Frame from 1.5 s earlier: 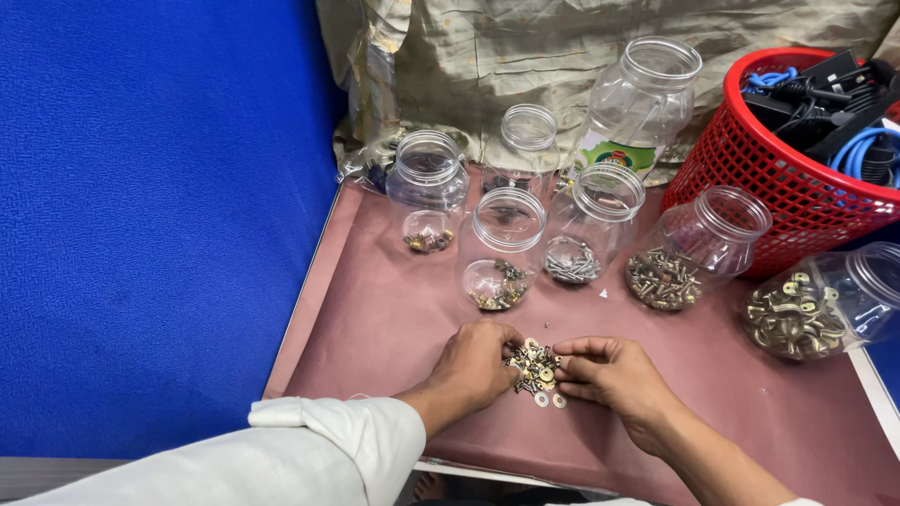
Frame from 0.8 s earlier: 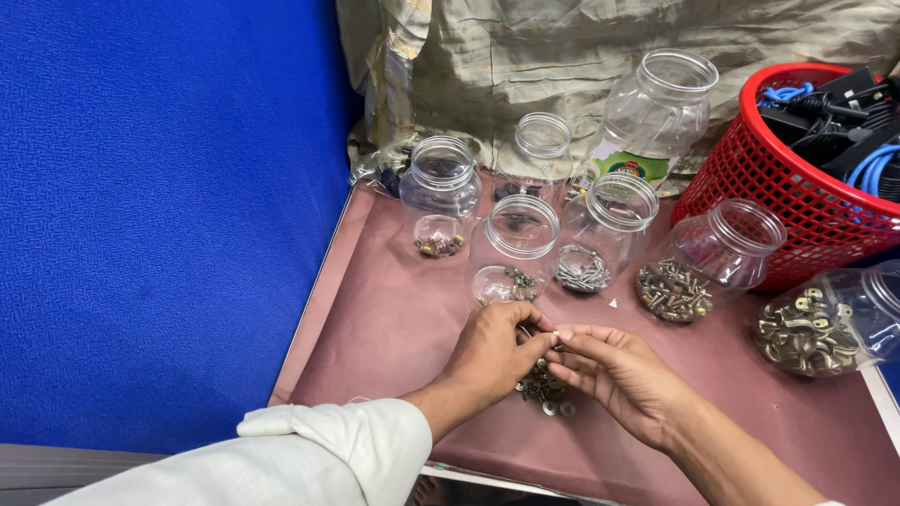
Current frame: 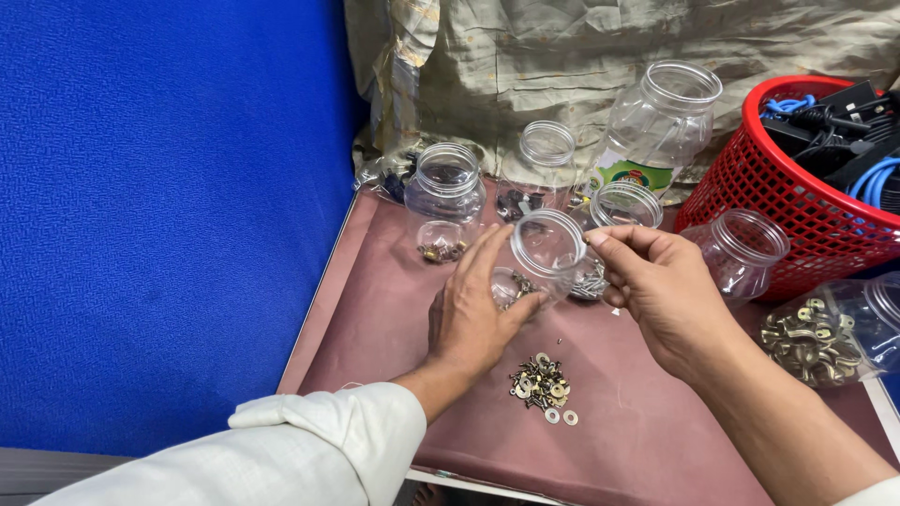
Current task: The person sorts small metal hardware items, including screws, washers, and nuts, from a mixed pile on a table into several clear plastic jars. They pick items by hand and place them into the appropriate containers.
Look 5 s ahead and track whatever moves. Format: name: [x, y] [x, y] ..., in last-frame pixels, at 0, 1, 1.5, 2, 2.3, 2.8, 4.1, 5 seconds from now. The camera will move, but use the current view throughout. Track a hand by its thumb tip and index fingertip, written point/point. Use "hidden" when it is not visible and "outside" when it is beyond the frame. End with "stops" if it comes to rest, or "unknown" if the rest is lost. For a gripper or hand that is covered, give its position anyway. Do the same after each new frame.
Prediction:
clear plastic jar with a few small nuts: [532, 267] [552, 281] [550, 280] [537, 274] [522, 266] stops
small thin screw: [586, 238] [609, 260] [608, 282] [645, 290] [635, 293] [656, 214] hidden hidden
left hand: [542, 300]/[503, 225] [553, 320]/[531, 240] [552, 320]/[528, 241] [553, 307]/[513, 231] [543, 291]/[487, 224] [533, 349]/[506, 325] [519, 371]/[524, 350] [507, 368]/[510, 355]
right hand: [600, 240]/[589, 243] [620, 258]/[609, 275] [632, 279]/[614, 269] [652, 273]/[634, 288] [658, 293]/[642, 292] [667, 215]/[662, 205] [557, 392]/[562, 359] [558, 368]/[559, 360]

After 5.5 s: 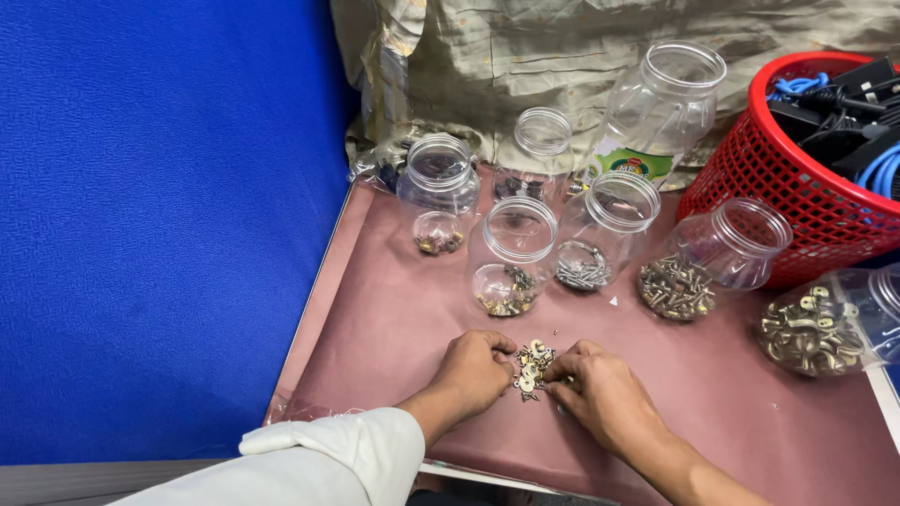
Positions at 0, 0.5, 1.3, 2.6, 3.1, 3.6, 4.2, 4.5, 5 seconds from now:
small metal screw: hidden hidden hidden hidden hidden [576, 352] [645, 320] [770, 238] hidden
left hand: [514, 368]/[515, 353] [515, 373]/[516, 358] [541, 376]/[543, 360] [528, 367]/[529, 359] [526, 370]/[529, 360] [531, 375]/[536, 357] [637, 352]/[641, 326] [610, 359]/[613, 338] [561, 347]/[566, 337]
right hand: [553, 387]/[549, 374] [561, 391]/[563, 381] [642, 300]/[637, 281] [581, 390]/[579, 367] [562, 386]/[550, 369] [588, 354]/[576, 355] [659, 319]/[648, 317] [777, 241]/[773, 239] [727, 269]/[720, 258]

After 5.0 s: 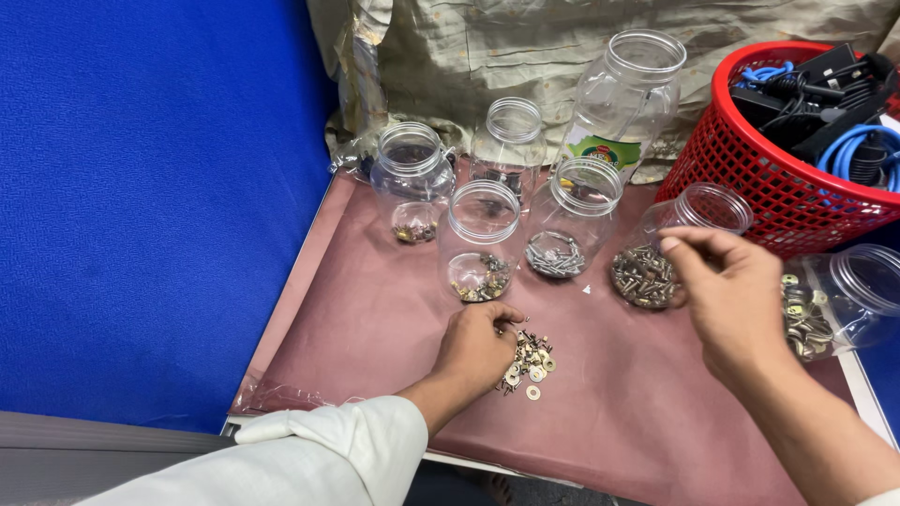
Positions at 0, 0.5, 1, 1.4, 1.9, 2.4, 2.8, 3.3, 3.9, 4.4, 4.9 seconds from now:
clear plastic jar of dark thick screws: [675, 246] [675, 246] [675, 246] [675, 246] [675, 246] [675, 246] [675, 246] [675, 246] [675, 246] [661, 245] [659, 255]
small metal screw: hidden hidden hidden hidden [540, 336] [541, 329] [542, 329] [687, 221] [710, 257] hidden hidden
left hand: [513, 329]/[520, 319] [494, 345]/[500, 324] [498, 345]/[504, 331] [501, 341]/[507, 330] [502, 335]/[506, 324] [536, 328]/[537, 330] [534, 332]/[536, 330] [532, 336]/[537, 327] stops
right hand: [667, 247]/[661, 237] [547, 354]/[540, 333] [537, 348]/[539, 342] [536, 349]/[542, 345] [548, 334]/[544, 342] [554, 328]/[542, 329] [561, 329]/[545, 328] [692, 225]/[688, 230] [718, 248]/[700, 217] [699, 204]/[710, 192] [683, 252]/[682, 224]

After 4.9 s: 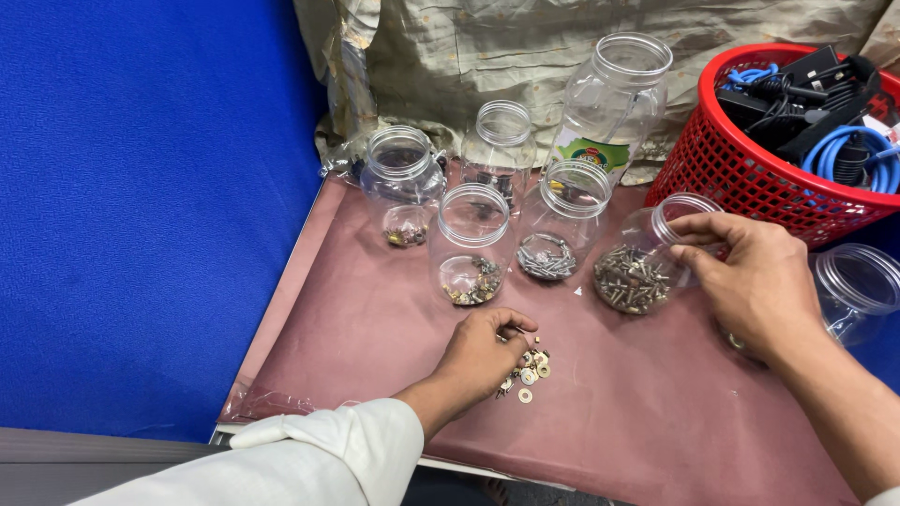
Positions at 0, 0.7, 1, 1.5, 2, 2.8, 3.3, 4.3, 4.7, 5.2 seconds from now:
clear plastic jar of dark thick screws: [655, 256] [629, 273] stops
left hand: [527, 341]/[534, 332] [501, 330]/[508, 323] [491, 344]/[489, 331] [494, 362]/[490, 335] [493, 365]/[495, 342] [494, 359]/[508, 350] [496, 360]/[500, 352] [503, 348]/[497, 346] [507, 337]/[505, 334] [514, 349]/[511, 335]
right hand: [679, 253]/[678, 225] [634, 258]/[638, 237] [564, 324]/[561, 310] [535, 366]/[529, 346] [531, 359]/[534, 353] [539, 359]/[543, 355] [553, 371]/[549, 359] [553, 363]/[555, 370] [555, 350]/[549, 352] [553, 351]/[541, 348]

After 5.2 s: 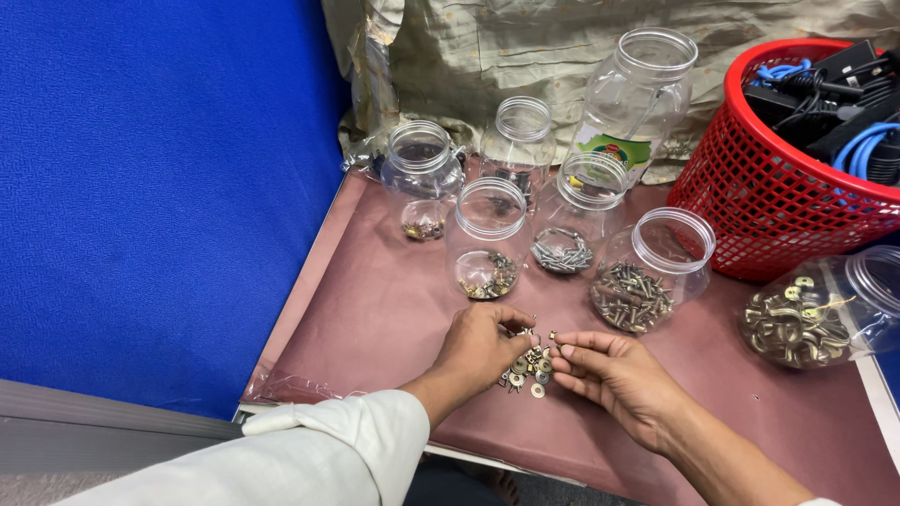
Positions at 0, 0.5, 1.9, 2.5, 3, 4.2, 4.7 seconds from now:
clear plastic jar of dark thick screws: [651, 273] [651, 273] [640, 273] [620, 271] [578, 265] stops
small metal screw: [553, 336] [574, 323] hidden hidden hidden hidden hidden
left hand: [529, 343]/[527, 329] [550, 333]/[550, 336] [614, 257]/[612, 262] [570, 291]/[571, 299] [494, 354]/[497, 325] [484, 351]/[497, 336] [477, 367]/[483, 353]
right hand: [569, 346]/[557, 342] [588, 317]/[580, 322] [634, 280]/[646, 263] [673, 263]/[678, 245] [533, 373]/[537, 330] [530, 364]/[528, 354] [507, 364]/[513, 352]

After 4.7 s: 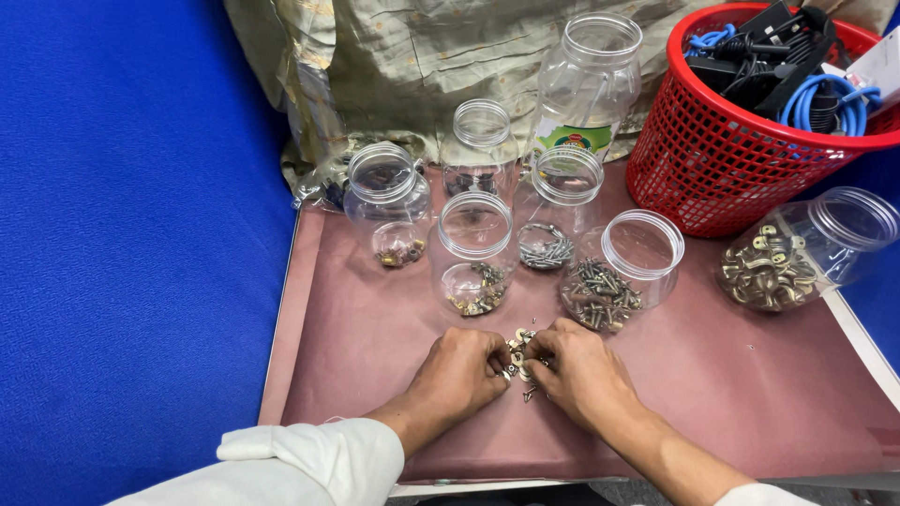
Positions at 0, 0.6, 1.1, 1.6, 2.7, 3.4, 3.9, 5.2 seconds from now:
small dark nut: hidden [526, 305] [500, 215] hidden hidden hidden hidden hidden
left hand: [502, 378]/[504, 362] [518, 333]/[510, 327] [507, 402]/[508, 384] [492, 383]/[489, 366] [492, 359]/[481, 357] [490, 369]/[481, 346] [496, 379]/[496, 349] [489, 365]/[496, 350]
right hand: [530, 367]/[532, 354] [533, 310]/[529, 312] [510, 221]/[506, 219] [521, 330]/[519, 323] [499, 224]/[501, 211] [528, 271]/[523, 264] [525, 372]/[521, 346] [519, 379]/[513, 358]

